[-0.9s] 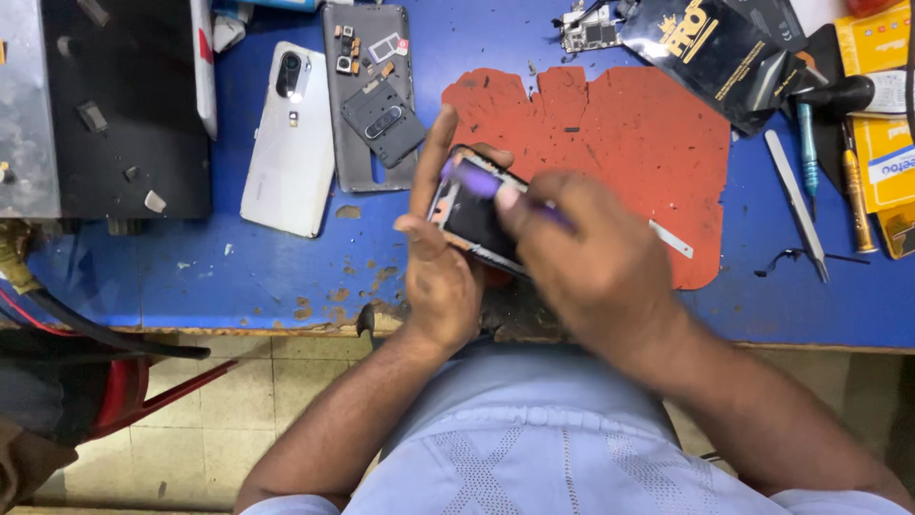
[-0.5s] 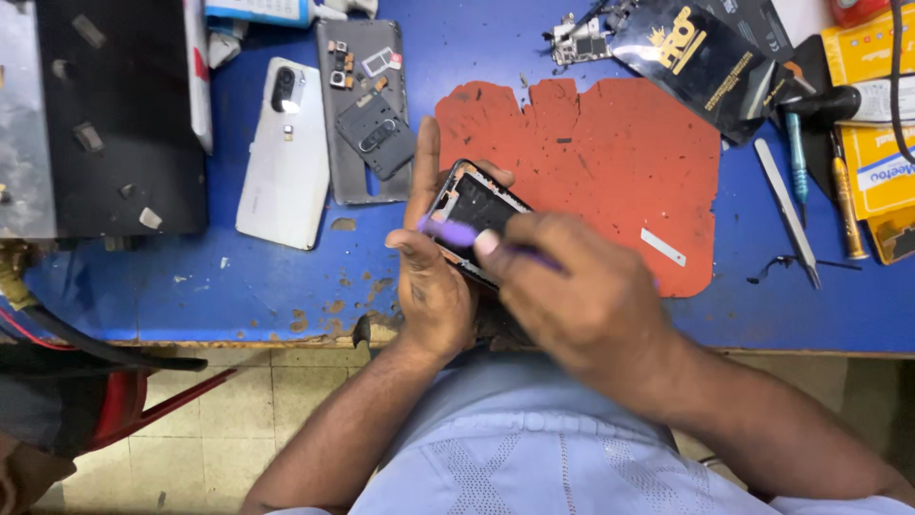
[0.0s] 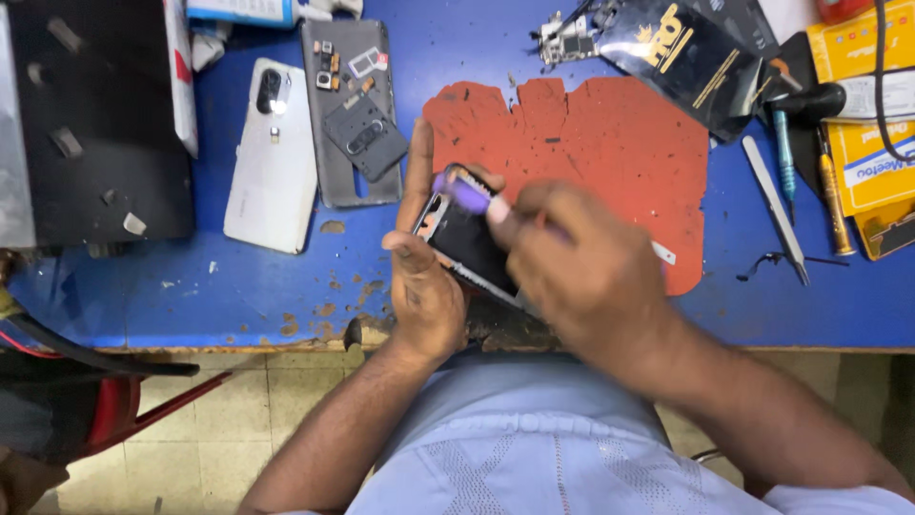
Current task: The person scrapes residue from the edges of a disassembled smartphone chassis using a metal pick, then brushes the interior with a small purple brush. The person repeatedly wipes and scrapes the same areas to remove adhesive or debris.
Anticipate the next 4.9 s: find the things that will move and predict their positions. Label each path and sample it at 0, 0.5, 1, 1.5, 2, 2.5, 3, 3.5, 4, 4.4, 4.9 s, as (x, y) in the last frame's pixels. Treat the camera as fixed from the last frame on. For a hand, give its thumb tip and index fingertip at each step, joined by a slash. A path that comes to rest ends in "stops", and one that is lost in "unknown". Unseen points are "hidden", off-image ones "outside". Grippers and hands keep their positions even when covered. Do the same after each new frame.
disassembled smartphone chassis: (486, 246) (500, 244) (510, 239) (499, 228) (517, 216) (513, 227) (547, 220) (546, 219) (541, 219) (537, 220) (534, 220)
purple toothbrush: (523, 219) (536, 204) (615, 256) (718, 251) (718, 188) (704, 195) stops
small flat metal blade: (661, 250) (661, 250) (661, 250) (661, 250) (661, 250) (649, 237) (684, 237) (574, 223) (474, 189) stops
left hand: (389, 249)/(416, 123) (423, 240)/(416, 131) (432, 230)/(427, 133) (380, 213)/(436, 131) (490, 242)/(444, 147) (490, 282)/(461, 164) (511, 285)/(490, 160) (408, 262)/(433, 234) (488, 272)/(463, 217) stops
right hand: (503, 246)/(493, 218) (530, 227)/(522, 200) (621, 282)/(617, 265) (705, 251)/(713, 230) (710, 219)/(717, 209) (656, 250)/(678, 243) (692, 234)/(718, 242) (596, 223)/(597, 215) (495, 197)/(493, 183) stops

